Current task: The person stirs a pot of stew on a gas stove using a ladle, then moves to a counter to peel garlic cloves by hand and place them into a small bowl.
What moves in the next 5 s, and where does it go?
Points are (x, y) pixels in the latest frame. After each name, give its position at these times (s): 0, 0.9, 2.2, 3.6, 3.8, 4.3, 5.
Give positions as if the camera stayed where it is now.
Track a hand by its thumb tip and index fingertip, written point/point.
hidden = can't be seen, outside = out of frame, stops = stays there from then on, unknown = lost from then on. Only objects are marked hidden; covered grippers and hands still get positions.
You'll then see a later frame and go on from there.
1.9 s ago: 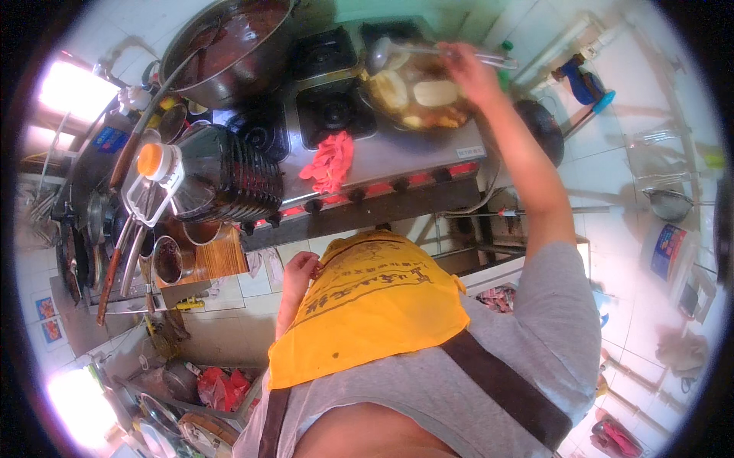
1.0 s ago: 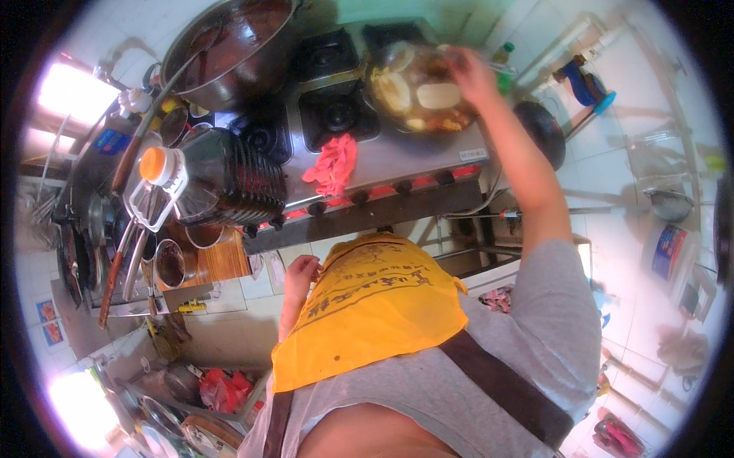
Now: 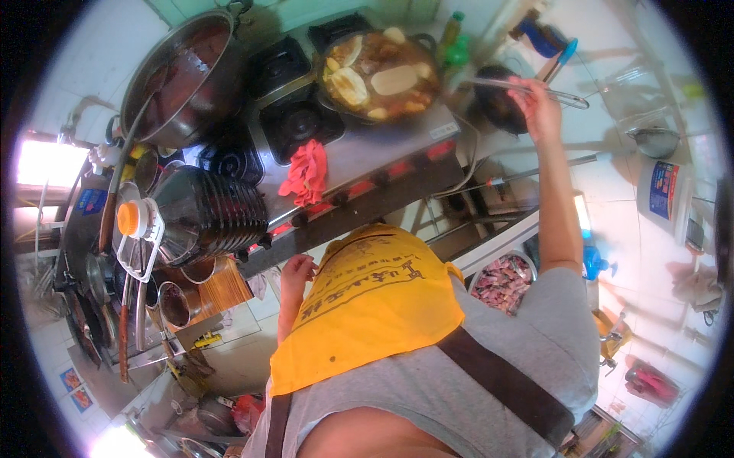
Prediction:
metal ladle: (495, 84) (478, 79) (479, 80) (466, 59) (414, 7) (161, 78) (171, 110)
left hand: (308, 260)/(312, 260) (309, 264)/(312, 265) (313, 269)/(315, 269) (315, 269)/(319, 269) (312, 272)/(315, 271) (302, 288)/(306, 287) (294, 293)/(297, 292)
right hand: (533, 80)/(524, 80) (512, 76)/(504, 76) (516, 80)/(510, 81) (509, 68)/(499, 67) (485, 31)/(468, 25) (163, 71)/(165, 73) (179, 135)/(174, 121)

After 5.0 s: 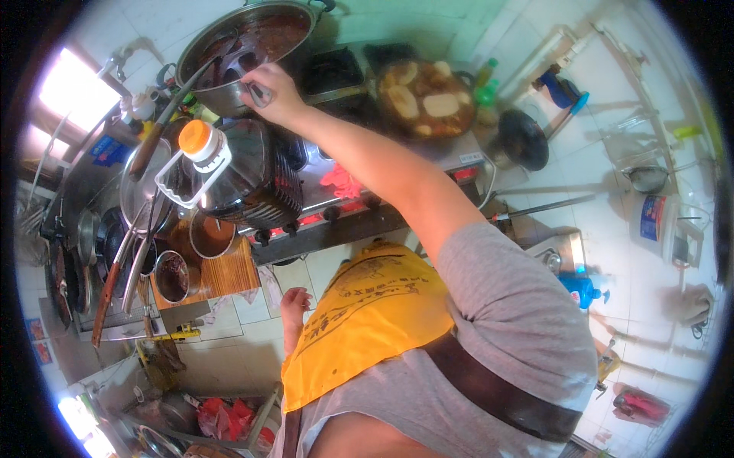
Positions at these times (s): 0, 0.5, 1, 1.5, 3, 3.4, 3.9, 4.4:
left hand: (302, 292)/(305, 291) (305, 299)/(308, 300) (328, 324)/(329, 324) (360, 361)/(363, 360) (384, 435)/(385, 429) outside outside outside
right hand: (244, 98)/(245, 83) (279, 100)/(269, 70) (328, 169)/(320, 160) (365, 318)/(358, 316) (319, 418)/(318, 415) outside/(291, 457) outside outside

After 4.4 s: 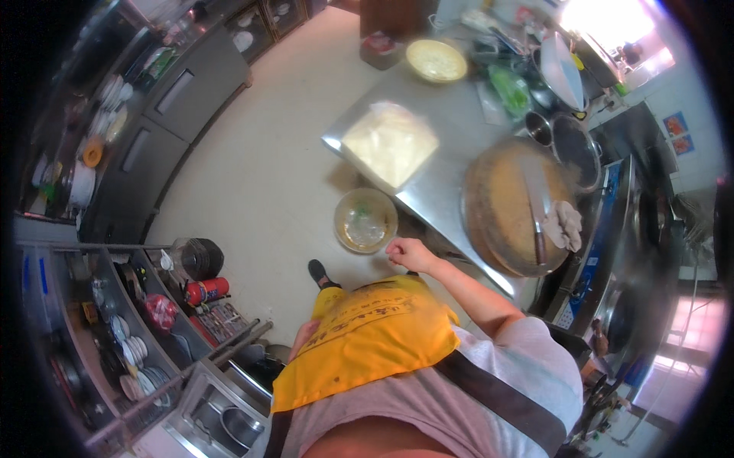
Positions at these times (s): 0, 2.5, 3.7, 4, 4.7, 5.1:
left hand: (319, 322)/(325, 324) (368, 26)/(369, 29) (497, 45)/(501, 46) (497, 45)/(501, 47) (489, 21)/(489, 22) (489, 16)/(487, 16)

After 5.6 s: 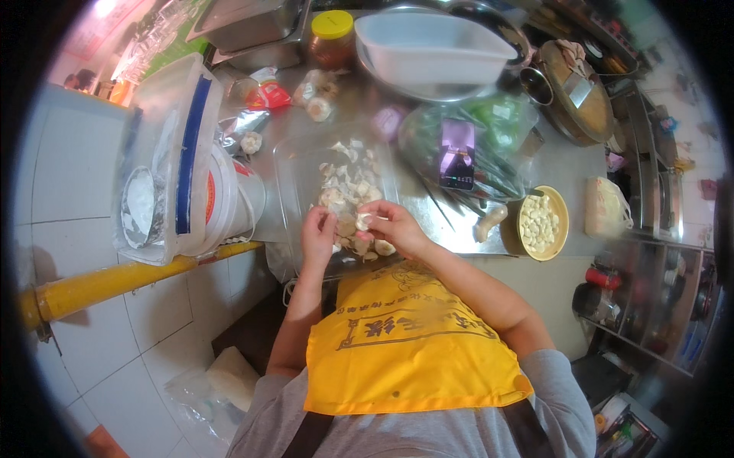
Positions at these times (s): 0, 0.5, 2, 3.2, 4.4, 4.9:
left hand: (331, 211)/(331, 215) (360, 220)/(363, 230) (355, 211)/(353, 222) (351, 215)/(355, 219) (365, 230)/(367, 230) (364, 232)/(363, 233)
right hand: (367, 219)/(361, 213) (367, 230)/(368, 230) (368, 223)/(367, 227) (379, 218)/(364, 216) (377, 221)/(373, 236) (374, 224)/(372, 236)

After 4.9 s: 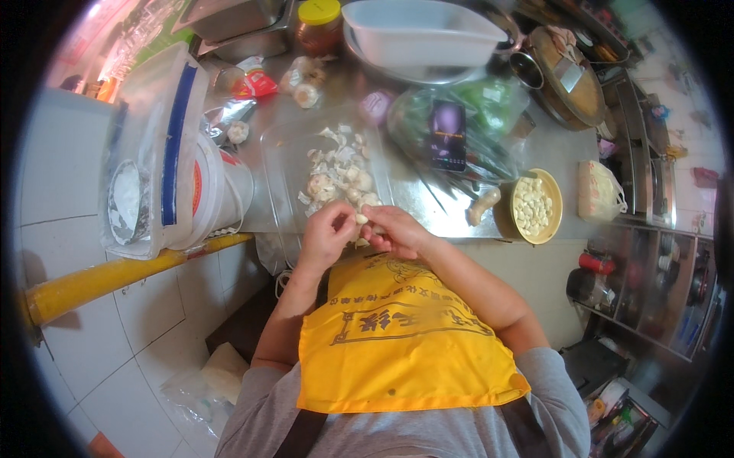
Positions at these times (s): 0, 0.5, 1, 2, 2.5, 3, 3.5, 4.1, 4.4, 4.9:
garlic clove: (360, 218) (360, 206) (364, 205) (360, 209) (361, 208) (360, 211) (357, 211) (365, 205) (370, 211) (413, 220)
left hand: (354, 217)/(354, 218) (350, 211)/(351, 210) (356, 209)/(356, 205) (349, 216)/(350, 216) (355, 213)/(353, 210) (354, 215)/(352, 210) (346, 208)/(347, 206) (361, 212)/(363, 215) (349, 209)/(351, 212) (326, 200)/(330, 205)
right hand: (365, 208)/(363, 221) (365, 208)/(357, 207) (367, 209)/(356, 204) (370, 207)/(363, 205) (364, 214)/(356, 206) (364, 218)/(358, 206) (364, 216)/(356, 206) (372, 201)/(364, 198) (376, 206)/(364, 206) (416, 204)/(401, 205)

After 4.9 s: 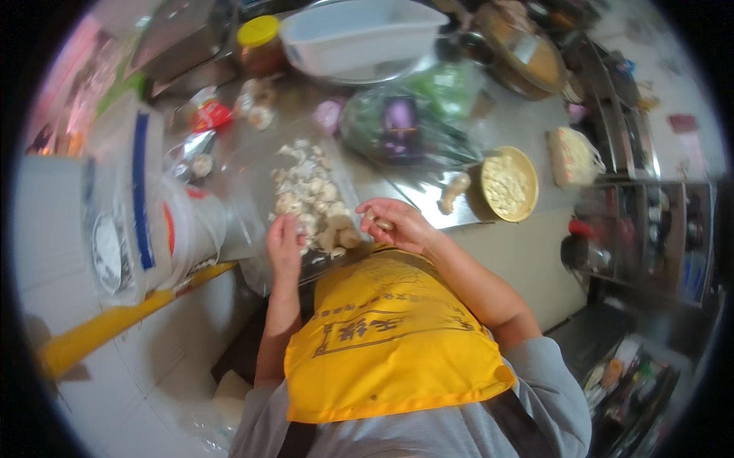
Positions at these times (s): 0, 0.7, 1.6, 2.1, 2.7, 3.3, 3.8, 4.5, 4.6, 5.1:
garlic clove: (378, 222) (401, 208) hidden hidden hidden hidden hidden hidden hidden hidden
left hand: (292, 218)/(297, 222) (313, 220)/(311, 212) (327, 229)/(335, 233) (328, 233)/(332, 232) (328, 235)/(330, 235) (317, 233)/(318, 233) (324, 219)/(325, 222) (323, 226)/(324, 226) stops
right hand: (378, 206)/(365, 209) (399, 222)/(387, 179) (341, 220)/(336, 218) (338, 222)/(334, 219) (338, 227)/(333, 221) (340, 217)/(326, 216) (335, 216)/(325, 210) (334, 223)/(328, 215) (334, 223)/(327, 216) (337, 218)/(329, 216)

